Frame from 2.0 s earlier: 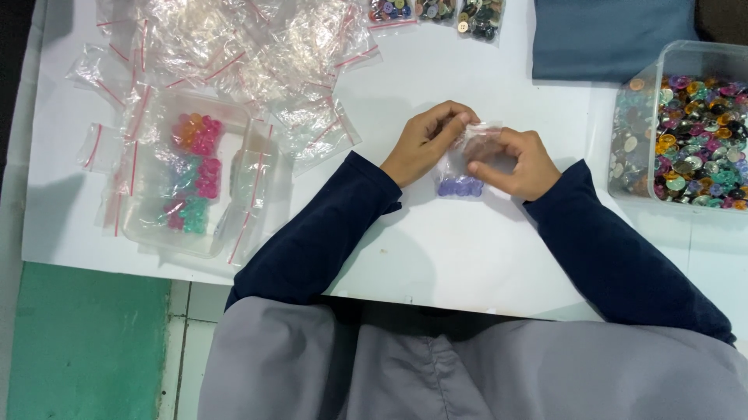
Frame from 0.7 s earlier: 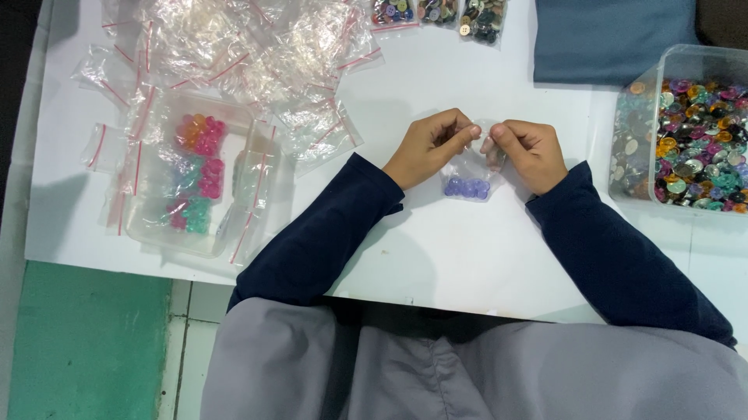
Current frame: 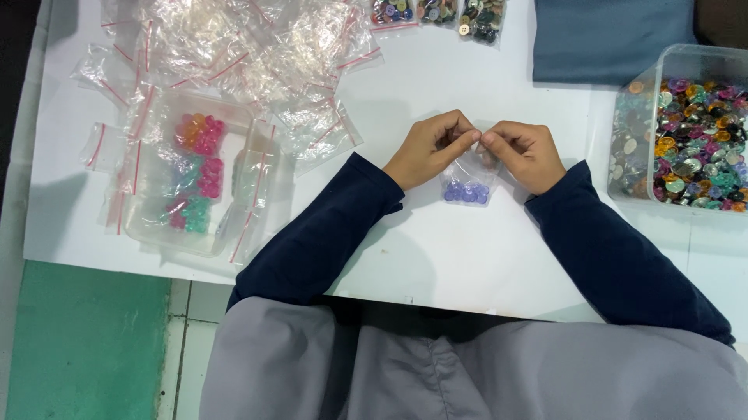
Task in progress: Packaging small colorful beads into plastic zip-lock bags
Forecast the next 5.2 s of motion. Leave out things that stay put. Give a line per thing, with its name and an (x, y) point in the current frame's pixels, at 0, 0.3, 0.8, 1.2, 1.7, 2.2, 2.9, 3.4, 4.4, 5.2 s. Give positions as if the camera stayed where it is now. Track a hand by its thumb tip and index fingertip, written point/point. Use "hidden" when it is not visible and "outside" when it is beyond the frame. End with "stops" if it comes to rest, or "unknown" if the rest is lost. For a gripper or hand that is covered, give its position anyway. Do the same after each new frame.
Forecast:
small zip-lock bag of purple beads: (470, 173) (469, 170) (470, 164) (468, 147) (382, 173) (157, 163) (186, 157) (216, 150) stops
left hand: (477, 133)/(474, 141) (477, 131)/(470, 142) (474, 126)/(468, 140) (460, 116)/(459, 129) (338, 203)/(329, 187) (119, 210)/(112, 199) (168, 217)/(156, 214) (215, 190)/(224, 198) (197, 200)/(204, 200) (198, 202)/(212, 204)
right hand: (479, 134)/(476, 152) (484, 131)/(478, 152) (484, 134)/(478, 143) (467, 156)/(469, 145) (375, 168)/(372, 162) (142, 165)/(142, 163) (192, 135)/(194, 140) (194, 130)/(182, 109) (225, 161)/(225, 159) (217, 158)/(221, 154)

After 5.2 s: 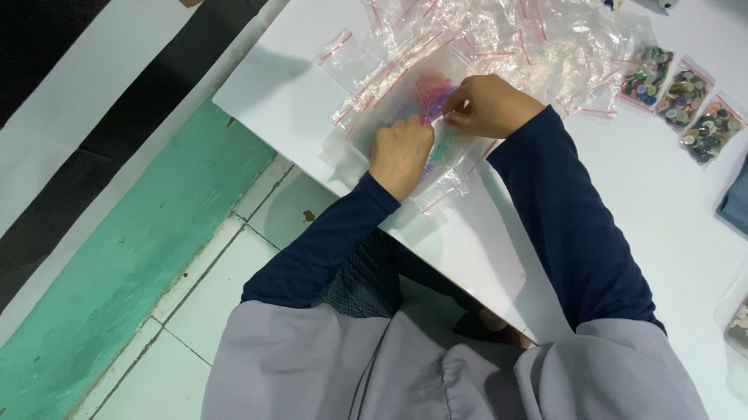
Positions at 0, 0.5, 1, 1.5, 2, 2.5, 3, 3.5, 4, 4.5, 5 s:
left hand: (401, 143)/(417, 152) (398, 150)/(417, 151) (425, 136)/(425, 134) (492, 206)/(485, 198) (573, 227)/(579, 218) (744, 274)/outside outside outside outside outside outside
right hand: (449, 119)/(446, 116) (451, 118)/(443, 111) (452, 110)/(449, 110) (505, 168)/(508, 155) (584, 231)/(590, 213) (731, 302)/outside outside outside outside outside outside

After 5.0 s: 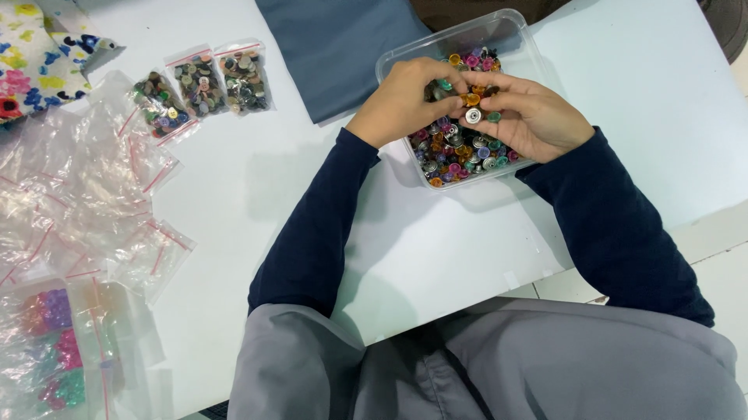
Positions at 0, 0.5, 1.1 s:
left hand: (465, 102)/(466, 93) (454, 92)/(452, 86) (448, 97)/(443, 90)
right hand: (482, 102)/(458, 74) (472, 103)/(462, 91) (454, 120)/(448, 101)

